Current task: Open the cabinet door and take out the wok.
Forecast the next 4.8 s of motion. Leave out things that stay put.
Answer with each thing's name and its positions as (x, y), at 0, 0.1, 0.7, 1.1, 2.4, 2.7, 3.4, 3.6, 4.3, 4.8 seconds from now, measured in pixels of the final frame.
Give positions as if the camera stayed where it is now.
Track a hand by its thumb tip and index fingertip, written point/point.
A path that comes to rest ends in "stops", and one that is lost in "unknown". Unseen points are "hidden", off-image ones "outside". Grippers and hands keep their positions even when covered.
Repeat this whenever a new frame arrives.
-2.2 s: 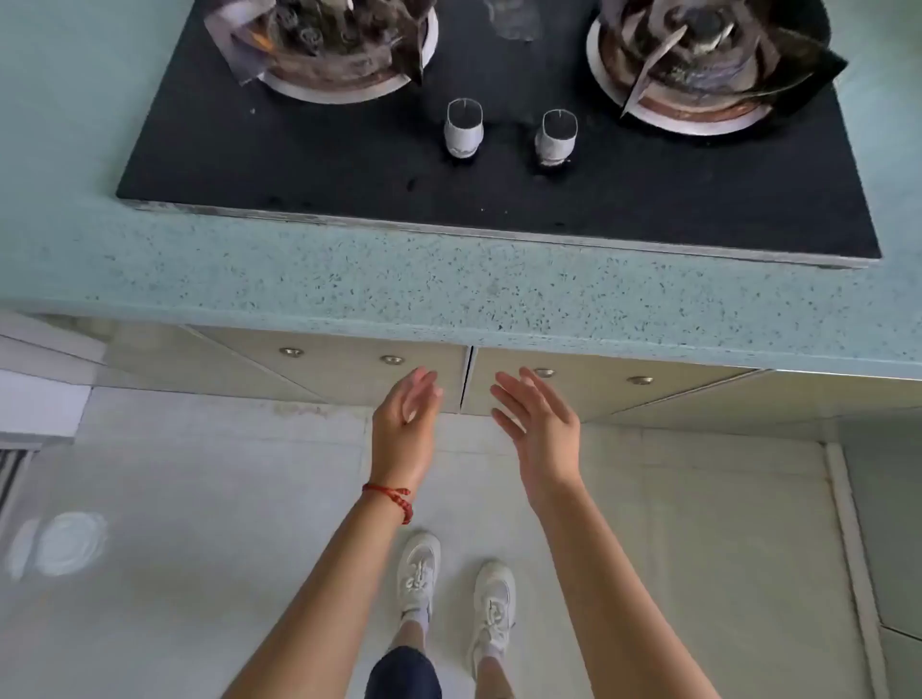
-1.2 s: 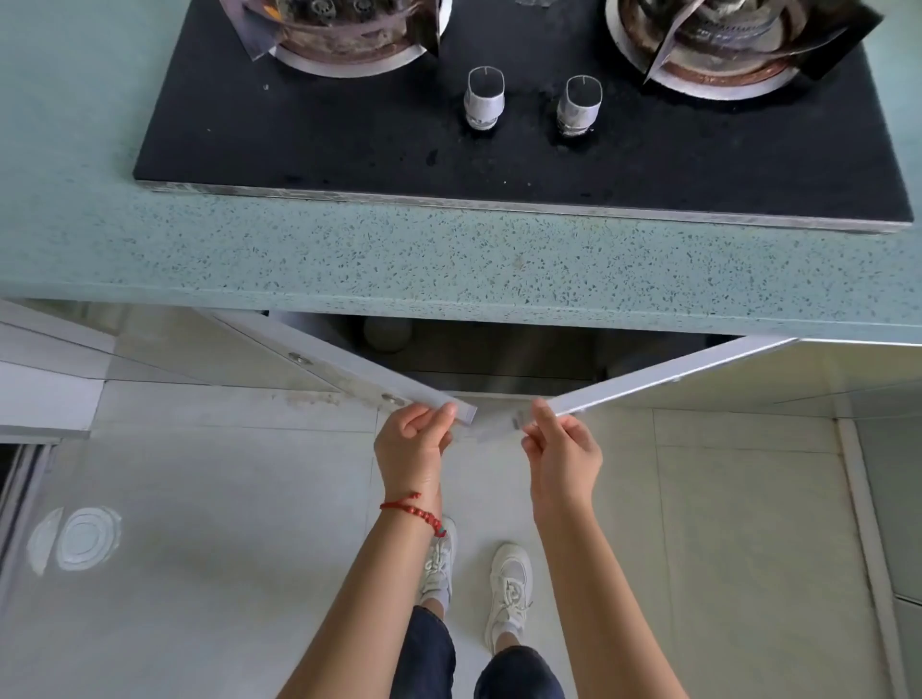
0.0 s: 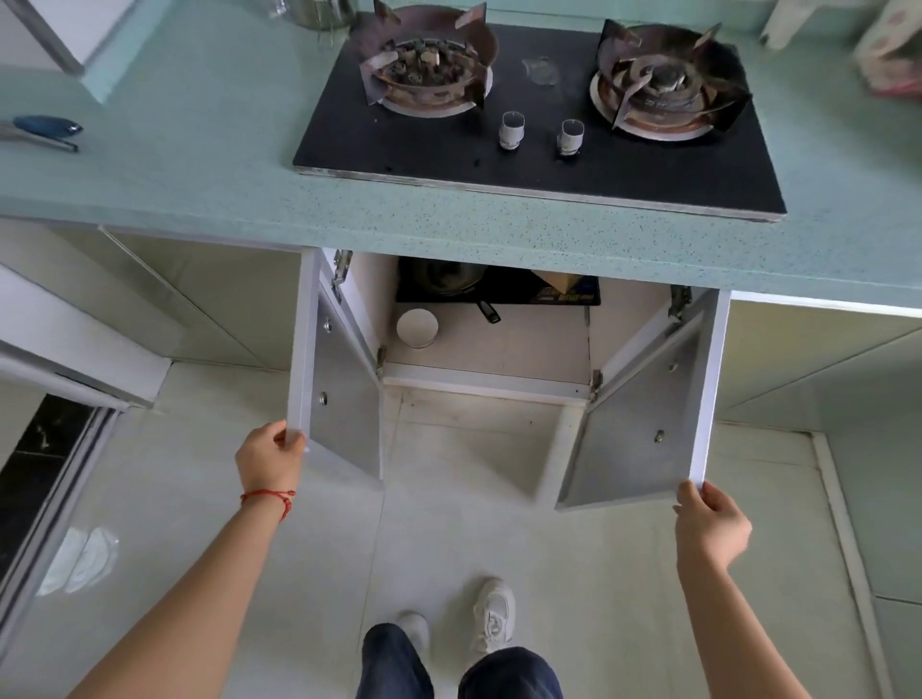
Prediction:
cabinet door with pale gray inner face: (339, 378) (324, 381) (299, 392) stops
cabinet door with pale gray inner face: (651, 425) (651, 426) (692, 435) stops
black wok with long handle: (449, 275) (449, 275) (449, 275) (449, 275) (449, 275) (453, 281) (451, 288) (451, 289) (458, 294) (464, 306)
left hand: (296, 435)/(302, 448) (276, 435)/(280, 451) (412, 473)/(400, 448) (485, 414)/(460, 406) (472, 335)/(465, 318) (471, 328)/(462, 313) (476, 313)/(473, 326) (476, 318)/(474, 328) (474, 336)/(470, 344) (480, 363)/(472, 372)
right hand: (685, 487)/(674, 492) (694, 493)/(683, 492) (554, 493)/(580, 463) (585, 433)/(603, 407) (499, 326)/(508, 312) (480, 313)/(482, 316) (470, 330)/(468, 337) (467, 335)/(468, 339) (464, 352)/(466, 357) (470, 383)/(473, 389)

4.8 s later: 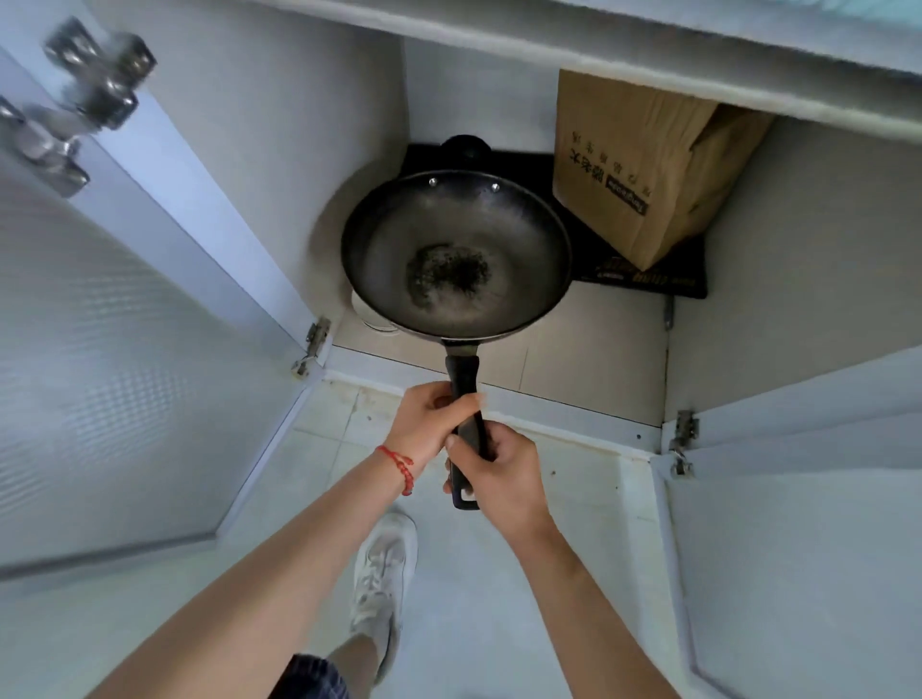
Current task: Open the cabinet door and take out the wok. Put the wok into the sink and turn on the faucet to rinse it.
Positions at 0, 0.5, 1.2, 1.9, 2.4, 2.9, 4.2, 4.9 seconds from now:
black wok with long handle: (457, 257) (515, 438) hidden hidden hidden hidden hidden hidden
left hand: (482, 395)/(462, 414) (525, 670)/outside unknown
right hand: (452, 440)/(457, 455) outside unknown

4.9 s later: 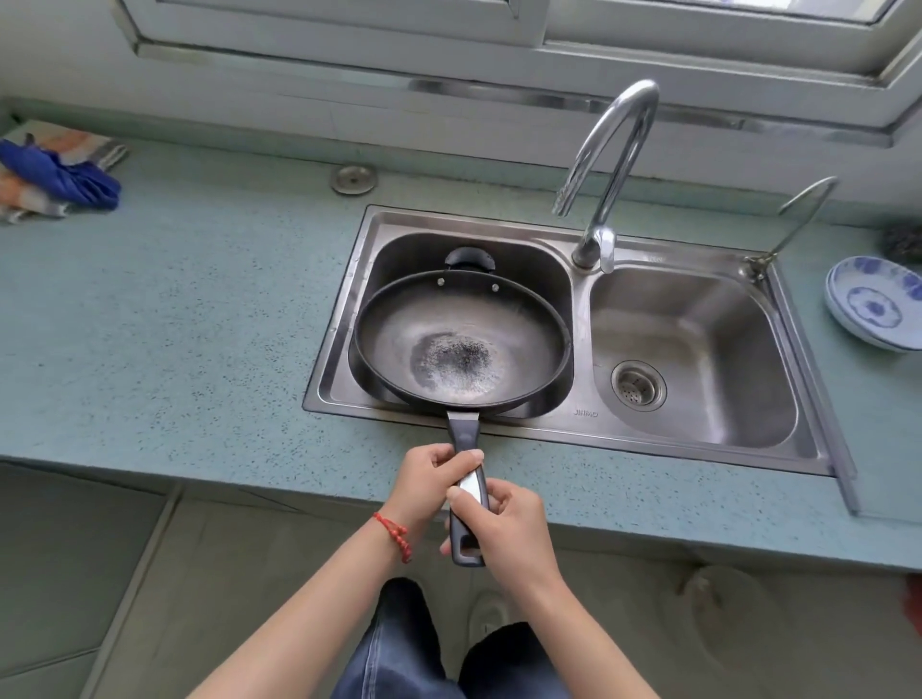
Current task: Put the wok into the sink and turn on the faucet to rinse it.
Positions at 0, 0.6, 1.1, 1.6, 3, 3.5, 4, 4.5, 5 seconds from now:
black wok with long handle: (461, 340) (454, 338) (445, 336) (469, 333) (483, 329) (465, 331) (452, 335) (447, 323) (448, 321)
left hand: (482, 453)/(472, 474) (478, 436)/(448, 442) (469, 429)/(458, 439) (456, 429)/(466, 436) (472, 422)/(470, 427) (462, 423)/(465, 432) (466, 410)/(473, 428) (479, 436)/(482, 447) (487, 459)/(486, 453)
right hand: (450, 492)/(457, 512) (443, 445)/(453, 471) (439, 435)/(441, 453) (585, 313)/(581, 313) (619, 258)/(614, 259) (467, 408)/(469, 422) (430, 446)/(431, 441) (439, 477)/(443, 472) (437, 503)/(443, 495)

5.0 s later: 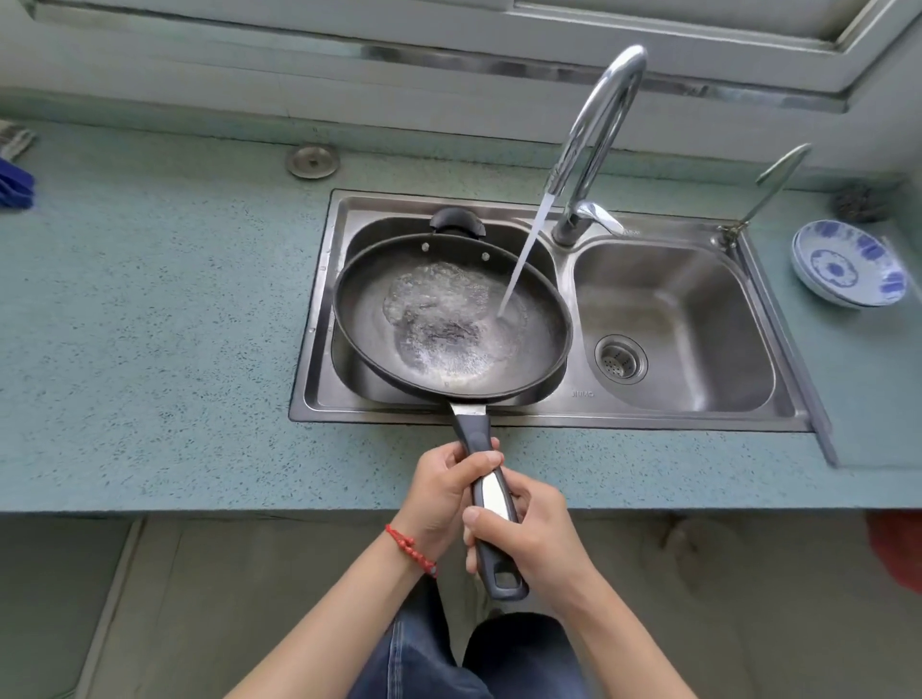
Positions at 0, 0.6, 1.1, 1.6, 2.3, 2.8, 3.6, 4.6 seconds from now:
black wok with long handle: (452, 317) (452, 295) (447, 309) (411, 284) (467, 293) (452, 291) (497, 320) (509, 299)
left hand: (506, 458)/(503, 452) (523, 453)/(510, 464) (520, 445)/(526, 436) (518, 440)/(517, 444) (535, 440)/(523, 440) (527, 431)/(521, 436) (540, 433)/(532, 442) (556, 399)/(550, 397)
right hand: (465, 514)/(470, 505) (513, 521)/(503, 512) (528, 525)/(519, 518) (530, 517)/(515, 504) (533, 521)/(526, 520) (528, 513)/(521, 517) (529, 509)/(534, 519) (548, 461)/(540, 463)

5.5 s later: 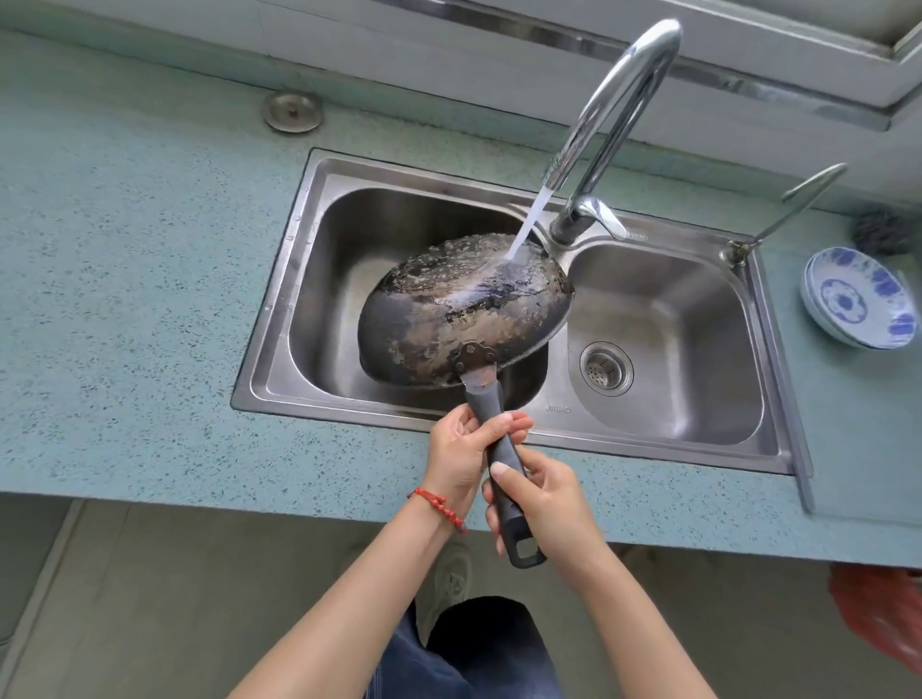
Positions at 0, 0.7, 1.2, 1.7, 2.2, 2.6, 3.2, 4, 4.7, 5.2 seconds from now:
black wok with long handle: (464, 308) (443, 296) (441, 300) (480, 304) (470, 306) (435, 296) (492, 308) (445, 302) (427, 291) (408, 255)
left hand: (509, 412)/(507, 406) (504, 406)/(496, 401) (500, 406)/(491, 404) (499, 406)/(510, 405) (499, 410)/(507, 407) (499, 415)/(492, 414) (498, 418)/(512, 416) (508, 419)/(514, 413) (511, 423)/(508, 424) (484, 410)/(513, 407)
right hand: (492, 464)/(488, 474) (483, 461)/(471, 467) (476, 461)/(465, 465) (486, 464)/(481, 480) (486, 468)/(477, 476) (473, 471)/(461, 473) (486, 483)/(480, 496) (487, 491)/(472, 492) (476, 468)/(491, 504) (487, 490)/(475, 501)

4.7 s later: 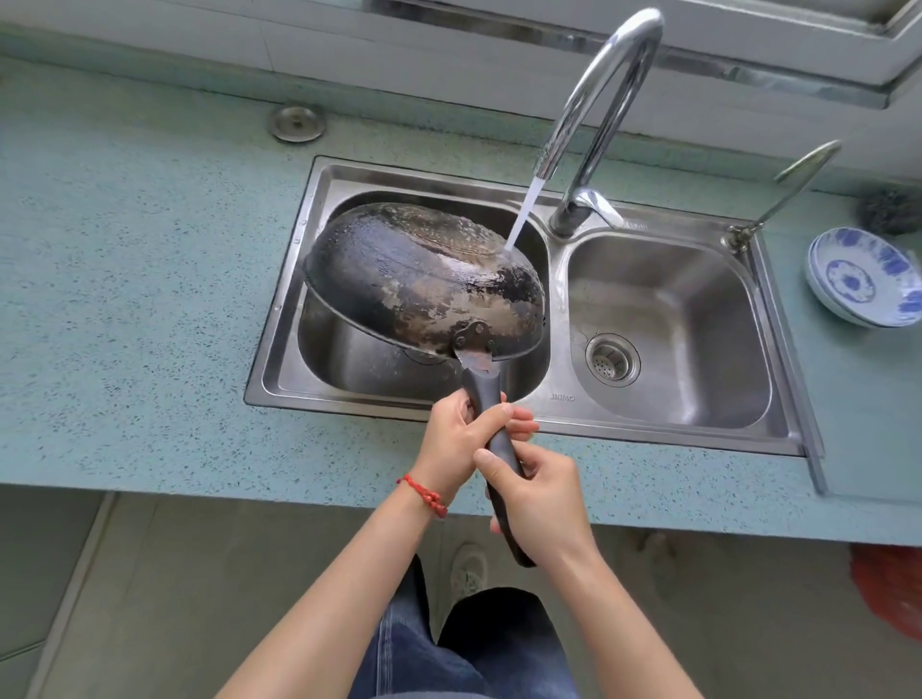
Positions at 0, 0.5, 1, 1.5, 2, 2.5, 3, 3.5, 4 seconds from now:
black wok with long handle: (425, 280) (405, 246) (395, 246) (402, 241) (416, 287) (452, 304) (451, 337) (446, 331) (440, 329)
left hand: (511, 406)/(508, 406) (483, 392)/(512, 390) (499, 395)/(504, 404) (489, 393)/(490, 407) (482, 404)/(493, 424) (496, 421)/(504, 436) (481, 437)/(493, 454) (474, 420)/(482, 436) (465, 412)/(476, 423)
right hand: (477, 448)/(492, 481) (486, 466)/(478, 480) (490, 472)/(480, 477) (485, 457)/(474, 484) (479, 462)/(463, 480) (484, 477)/(467, 513) (470, 487)/(450, 542) (450, 463)/(441, 498) (444, 436)/(441, 456)

